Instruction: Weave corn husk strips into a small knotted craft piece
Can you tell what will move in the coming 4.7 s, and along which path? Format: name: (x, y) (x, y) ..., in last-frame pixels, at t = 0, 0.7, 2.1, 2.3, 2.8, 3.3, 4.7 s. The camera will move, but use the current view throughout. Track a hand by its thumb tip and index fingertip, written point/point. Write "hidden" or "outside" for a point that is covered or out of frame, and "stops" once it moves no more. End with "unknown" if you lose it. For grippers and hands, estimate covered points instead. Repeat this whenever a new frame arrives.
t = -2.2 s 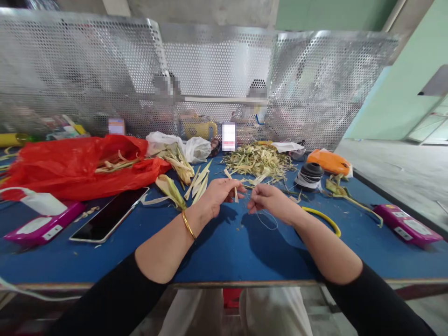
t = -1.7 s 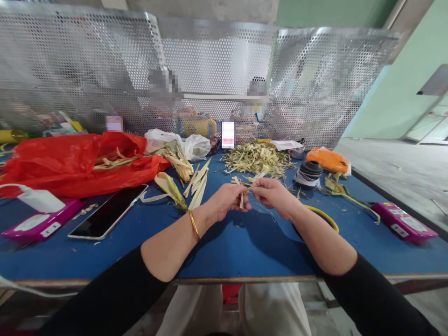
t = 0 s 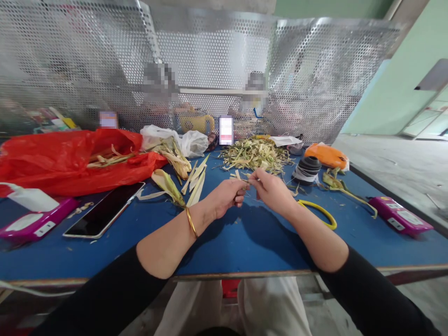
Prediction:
left hand: (249, 187)/(249, 190) (253, 188)/(246, 195) (250, 187)/(247, 193) (253, 182)/(250, 187) (242, 176)/(241, 179) (255, 185)/(251, 189) (254, 186)/(250, 190)
right hand: (251, 181)/(251, 185) (253, 183)/(253, 187) (253, 180)/(256, 186) (251, 178)/(256, 184) (247, 186)/(246, 193) (256, 175)/(261, 182) (254, 178)/(259, 183)

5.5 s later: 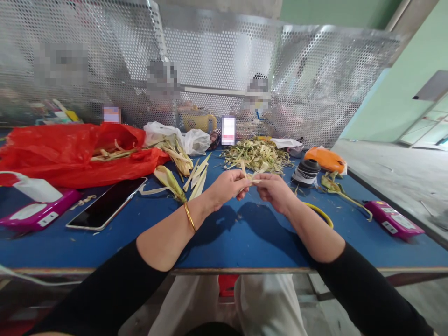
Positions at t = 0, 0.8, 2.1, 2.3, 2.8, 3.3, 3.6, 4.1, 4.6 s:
left hand: (252, 182)/(249, 186) (245, 175)/(244, 179) (250, 178)/(247, 183) (243, 178)/(241, 181) (250, 178)/(247, 182) (251, 186)/(247, 190) (248, 178)/(245, 182) (250, 188)/(248, 192) (243, 180)/(242, 183)

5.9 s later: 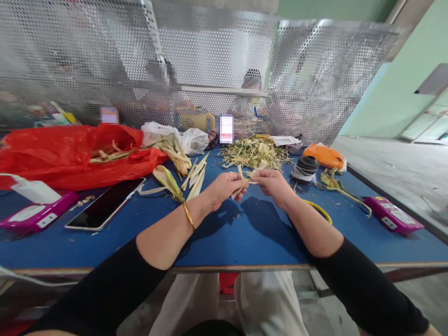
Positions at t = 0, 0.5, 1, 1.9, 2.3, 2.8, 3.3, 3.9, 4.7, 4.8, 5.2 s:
small woven corn husk piece: (245, 179) (240, 179) (243, 178) (245, 180) (239, 179) (240, 180) (240, 179) (231, 177) (229, 177) (232, 177) (227, 167)
red and yellow scissors: (311, 207) (311, 207) (311, 207) (311, 207) (311, 207) (311, 207) (311, 207) (311, 207) (306, 202) (317, 183) (269, 135)
left hand: (249, 184)/(246, 188) (243, 182)/(241, 186) (247, 180)/(245, 183) (249, 185)/(246, 189) (242, 178)/(242, 179) (243, 177)/(247, 178) (244, 178)/(243, 182) (237, 178)/(233, 185) (237, 176)/(233, 181) (240, 174)/(237, 178) (234, 166)/(231, 169)
right hand: (250, 179)/(255, 183) (248, 183)/(250, 191) (247, 181)/(252, 185) (251, 180)/(255, 184) (250, 187)/(254, 189) (239, 187)/(240, 190) (248, 174)/(252, 186) (270, 168)/(270, 171) (301, 213)/(291, 192) (296, 200)/(289, 181) (259, 162)/(252, 167)

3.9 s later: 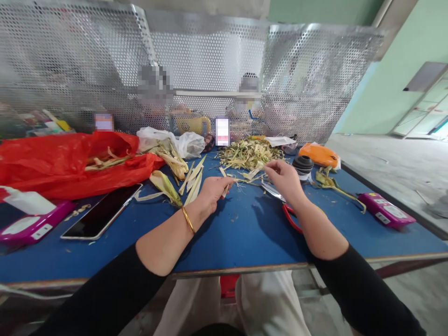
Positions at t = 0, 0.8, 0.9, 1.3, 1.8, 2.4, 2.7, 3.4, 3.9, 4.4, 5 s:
small woven corn husk piece: (227, 180) (226, 180) (228, 180) (224, 170) (221, 163) (222, 165) (227, 168) (229, 169) (230, 169) (232, 170) (234, 173)
red and yellow scissors: (286, 207) (293, 204) (297, 190) (256, 168) (256, 177) (255, 182) (255, 182) (253, 183) (256, 177) (260, 178) (259, 183)
left hand: (234, 181)/(230, 188) (233, 179)/(230, 183) (236, 177)/(233, 181) (230, 169)/(228, 171) (224, 161)/(224, 164) (224, 163)/(223, 164) (229, 167)/(230, 167) (231, 168)/(232, 168) (232, 167)/(232, 167) (231, 167)/(234, 168) (234, 171)/(237, 172)
right hand: (266, 169)/(266, 172) (297, 212)/(287, 192) (292, 200)/(285, 182) (254, 164)/(248, 169) (255, 173)/(249, 184) (249, 183)/(248, 191) (247, 184)/(248, 190) (242, 186)/(251, 192) (247, 177)/(252, 185) (251, 185)/(250, 181) (252, 189)/(251, 189)

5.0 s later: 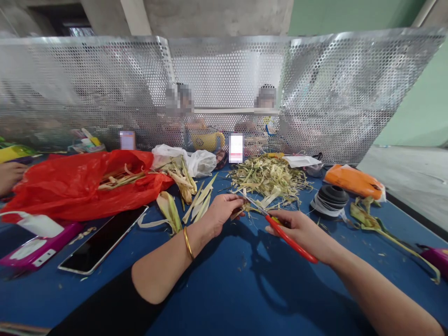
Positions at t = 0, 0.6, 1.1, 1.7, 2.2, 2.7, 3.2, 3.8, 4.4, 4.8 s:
small woven corn husk piece: (245, 203) (250, 203) (258, 212) (231, 186) (237, 193) (238, 193) (237, 194) (240, 202) (251, 216) (259, 160)
red and yellow scissors: (274, 224) (280, 207) (277, 212) (278, 213) (272, 220) (273, 219) (277, 214) (283, 209) (294, 202) (296, 200)
left hand: (245, 201)/(249, 203) (251, 204)/(248, 200) (263, 216)/(259, 209) (227, 184)/(226, 182) (236, 190)/(233, 188) (236, 191)/(234, 187) (235, 189)/(234, 188) (237, 191)/(241, 195) (255, 209)/(256, 212) (264, 168)/(262, 162)
right hand: (265, 233)/(265, 229) (265, 219)/(268, 207) (263, 221)/(267, 210) (269, 224)/(270, 207) (266, 227)/(264, 208) (266, 226)/(264, 211) (270, 216)/(269, 206) (272, 208)/(274, 202) (280, 199)/(280, 198) (284, 197)/(283, 195)

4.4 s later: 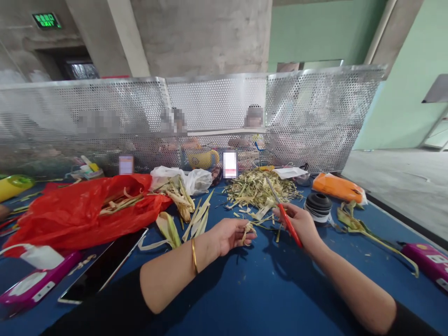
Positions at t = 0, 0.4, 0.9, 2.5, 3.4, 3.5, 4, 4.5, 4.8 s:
small woven corn husk piece: (247, 229) (250, 175) hidden hidden hidden hidden hidden hidden hidden
red and yellow scissors: (283, 212) (284, 209) (329, 191) (290, 209) (273, 232) (269, 233) (282, 238) stops
long pale corn husk leaf: (201, 225) (201, 225) (201, 225) (201, 225) (210, 223) (222, 224) (244, 255) (237, 261) (233, 259)
left hand: (251, 221)/(251, 224) (255, 182)/(253, 177) (306, 275)/(330, 258) (224, 192)/(229, 192) (209, 230)/(211, 232) (222, 231)/(223, 233) (231, 219)/(227, 216) (233, 226)/(231, 231) (232, 228)/(228, 231)
right hand: (271, 210)/(272, 209) (274, 208)/(274, 205) (319, 185)/(317, 182) (278, 207)/(280, 204) (274, 226)/(273, 223) (262, 223)/(262, 219) (236, 228)/(246, 239) (236, 233)/(233, 230) (235, 251)/(226, 247)

